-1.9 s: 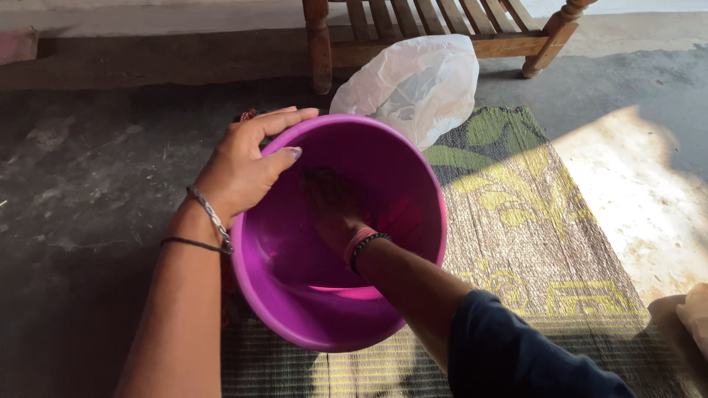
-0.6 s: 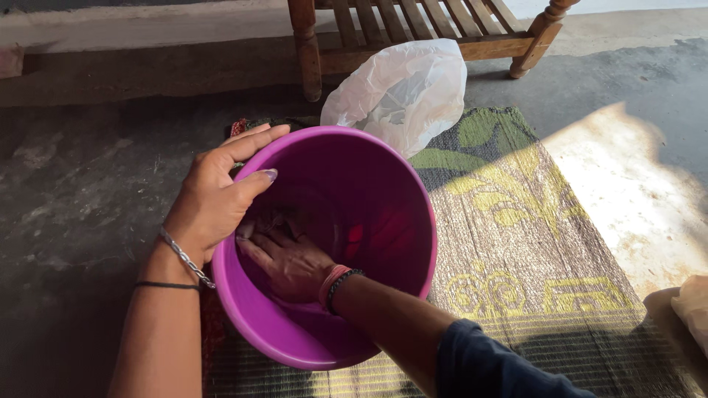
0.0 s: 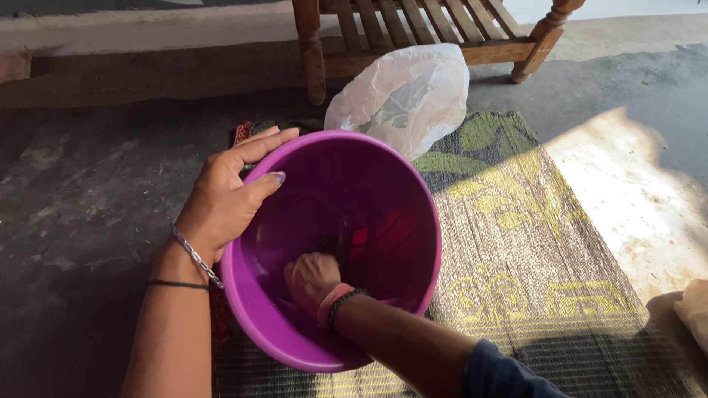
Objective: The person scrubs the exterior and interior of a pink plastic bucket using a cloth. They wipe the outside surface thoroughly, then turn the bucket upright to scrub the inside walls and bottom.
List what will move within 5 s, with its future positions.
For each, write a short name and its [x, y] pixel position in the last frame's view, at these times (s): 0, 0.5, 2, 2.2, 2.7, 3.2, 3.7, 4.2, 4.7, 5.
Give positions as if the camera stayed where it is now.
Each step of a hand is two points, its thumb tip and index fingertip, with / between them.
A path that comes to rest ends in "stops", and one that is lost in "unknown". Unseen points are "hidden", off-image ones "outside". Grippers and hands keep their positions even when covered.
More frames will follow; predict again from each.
pink plastic bucket: [331, 250] [334, 250] [342, 245] [348, 243] [337, 240] [351, 234] [359, 229] [360, 232] [364, 233] [367, 235]
dark patterned cloth: [321, 252] [290, 219] [345, 220] [292, 294] [298, 230] [331, 223] [273, 270] [324, 191] [335, 236] [312, 208]
left hand: [283, 177]/[299, 134] [284, 180]/[304, 131] [276, 181]/[297, 126] [297, 171]/[322, 123] [286, 174]/[310, 125] [308, 165]/[327, 120] [334, 133]/[334, 115] [338, 134]/[339, 116] stops
right hand: [297, 278]/[301, 276] [281, 257]/[273, 235] [329, 255]/[332, 239] [264, 285]/[263, 278] [306, 227]/[305, 213] [320, 263]/[316, 264] [259, 255]/[252, 249] [289, 213]/[295, 186] [319, 254]/[319, 248] [272, 245]/[259, 223]

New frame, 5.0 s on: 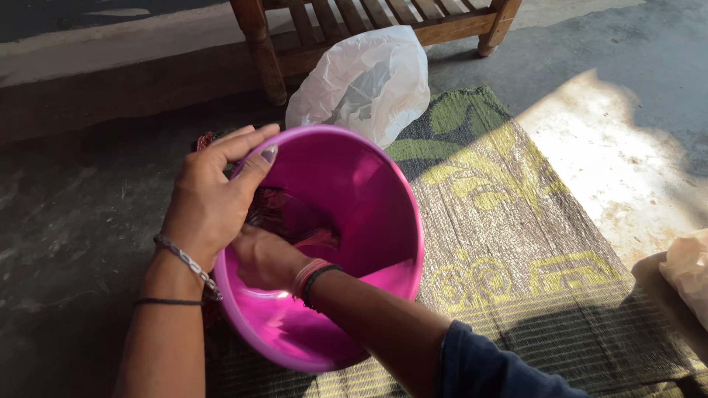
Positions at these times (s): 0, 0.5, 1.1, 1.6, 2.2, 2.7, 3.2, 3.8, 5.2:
pink plastic bucket: [317, 247] [317, 249] [312, 256] [315, 254] [315, 254] [317, 261] [304, 257] [304, 254] [259, 267]
dark patterned cloth: [277, 219] [275, 285] [284, 215] [288, 264] [254, 235] [316, 237] [303, 255] [280, 208] [249, 290]
left hand: [268, 151]/[271, 128] [272, 148]/[278, 131] [269, 153]/[276, 133] [273, 153]/[279, 130] [275, 152]/[280, 129] [278, 161]/[285, 136] [258, 159]/[265, 138] [253, 155]/[260, 133] [190, 200]/[223, 145]
right hand: [239, 263]/[222, 242] [268, 290]/[277, 289] [265, 221]/[265, 230] [293, 260]/[290, 260] [254, 291]/[245, 246] [304, 252]/[304, 235] [298, 270]/[300, 269] [273, 257]/[265, 213] [243, 308]/[274, 301]

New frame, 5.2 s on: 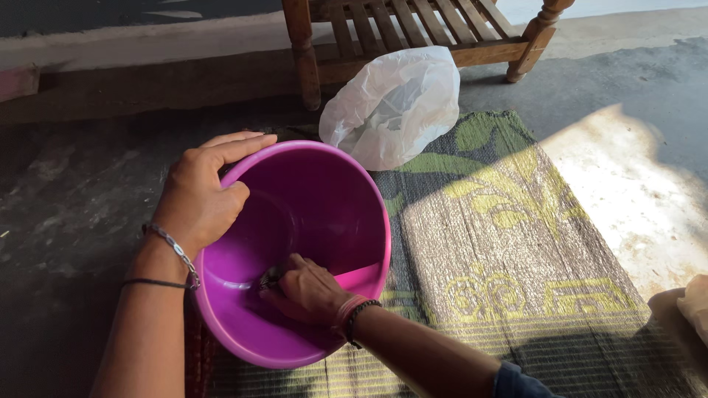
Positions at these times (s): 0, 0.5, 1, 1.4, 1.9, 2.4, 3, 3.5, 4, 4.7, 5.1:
dark patterned cloth: [271, 280] [291, 257] [246, 279] [307, 219] [286, 271] [243, 273] [268, 268] [270, 272] [238, 293] stops
left hand: [240, 186]/[274, 139] [256, 187]/[285, 145] [270, 196]/[300, 151] [270, 198]/[304, 152] [264, 192]/[298, 148] [270, 194]/[305, 149] [263, 200]/[297, 155] [261, 194]/[294, 148] [262, 190]/[296, 145] [248, 187]/[278, 138] [247, 183]/[278, 136]
right hand: [264, 296]/[293, 294] [278, 284]/[275, 253] [210, 293]/[197, 289] [280, 258]/[285, 227] [272, 291]/[279, 291] [236, 284]/[242, 284] [266, 303]/[262, 275] [294, 249]/[297, 248] [229, 301]/[224, 296] [239, 311]/[233, 289] [233, 303]/[245, 317]

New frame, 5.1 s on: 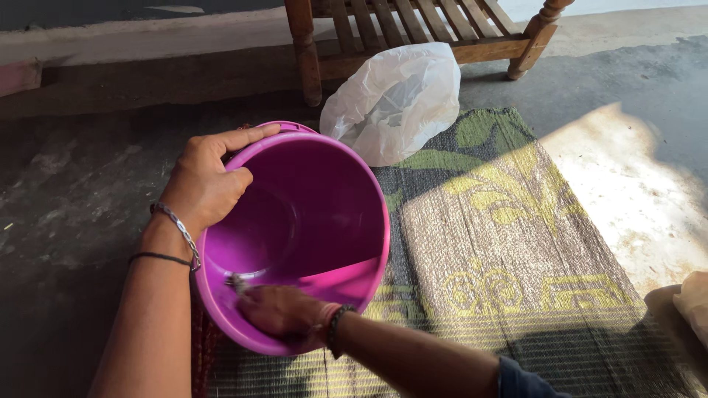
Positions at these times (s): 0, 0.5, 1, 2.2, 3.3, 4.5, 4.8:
pink plastic bucket: [292, 242] [296, 233] [297, 236] [303, 243] [310, 238] [300, 240] [297, 237]
dark patterned cloth: [239, 287] [240, 290] [240, 291] [305, 219] [255, 300] [283, 282] [263, 290]
left hand: [245, 174]/[276, 127] [256, 160]/[289, 116] [271, 165]/[284, 124] [291, 172]/[308, 133] [293, 168]/[305, 130] [270, 168]/[282, 127] [264, 167]/[276, 127]
right hand: [232, 293]/[245, 308] [274, 373]/[251, 298] [219, 266]/[218, 269] [294, 249]/[290, 215] [220, 263]/[208, 259] [279, 310]/[273, 277] [278, 315]/[265, 283]

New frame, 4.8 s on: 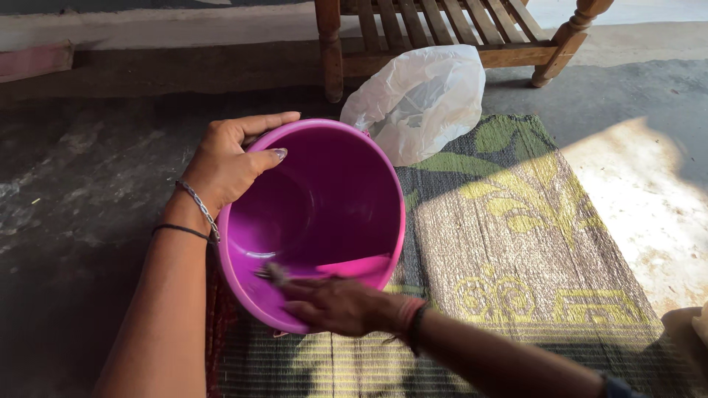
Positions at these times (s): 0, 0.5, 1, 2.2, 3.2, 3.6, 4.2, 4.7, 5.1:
dark patterned cloth: [274, 275] [260, 304] [324, 199] [262, 282] [275, 276] [241, 247] [255, 260] [348, 200] [263, 278]
left hand: [283, 156]/[297, 117] [302, 164]/[318, 125] [300, 163]/[317, 124] [303, 161]/[319, 122] [316, 150]/[309, 113] [301, 151]/[314, 118] [307, 132]/[318, 117] [315, 139]/[325, 123] [321, 134]/[329, 120]
right hand: [288, 299]/[276, 269] [252, 267]/[241, 275] [328, 223]/[318, 195] [234, 252]/[211, 263] [307, 335]/[271, 290] [240, 271]/[221, 248] [254, 266]/[251, 284] [356, 244]/[349, 209] [246, 270]/[225, 266]

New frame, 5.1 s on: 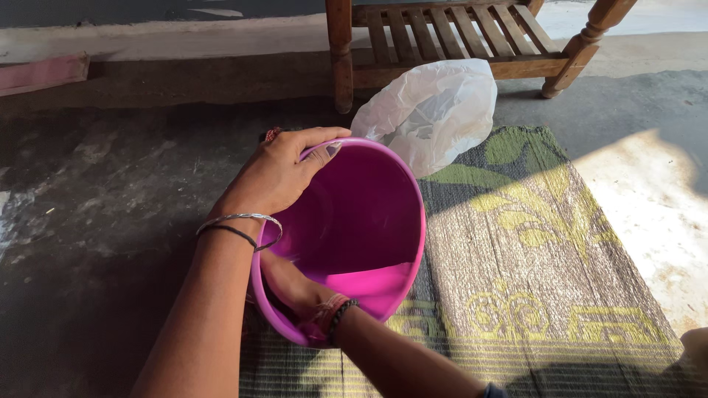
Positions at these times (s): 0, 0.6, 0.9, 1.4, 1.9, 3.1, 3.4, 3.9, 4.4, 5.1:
pink plastic bucket: [337, 241] [335, 244] [338, 241] [339, 234] [330, 233] [345, 236] [353, 239] [353, 240] [353, 246] [353, 256]
dark patterned cloth: [274, 290] [269, 259] [309, 269] [327, 262] [344, 256] [386, 252] [295, 276] [376, 205] [321, 244] [407, 175]
left hand: [338, 147]/[345, 134] [344, 146]/[353, 132] [342, 143]/[349, 132] [335, 139]/[343, 123] [317, 142]/[324, 121] [290, 170]/[334, 126] [301, 169]/[348, 129] [306, 174]/[348, 130] [301, 181]/[344, 136] [318, 196]/[318, 136]
right hand: [259, 283]/[237, 278] [250, 255]/[239, 282] [302, 301]/[296, 266] [286, 296]/[277, 276] [355, 296]/[360, 284] [373, 300]/[380, 288] [292, 300]/[282, 282] [377, 263]/[375, 244] [317, 245]/[314, 234] [417, 144]/[414, 162]

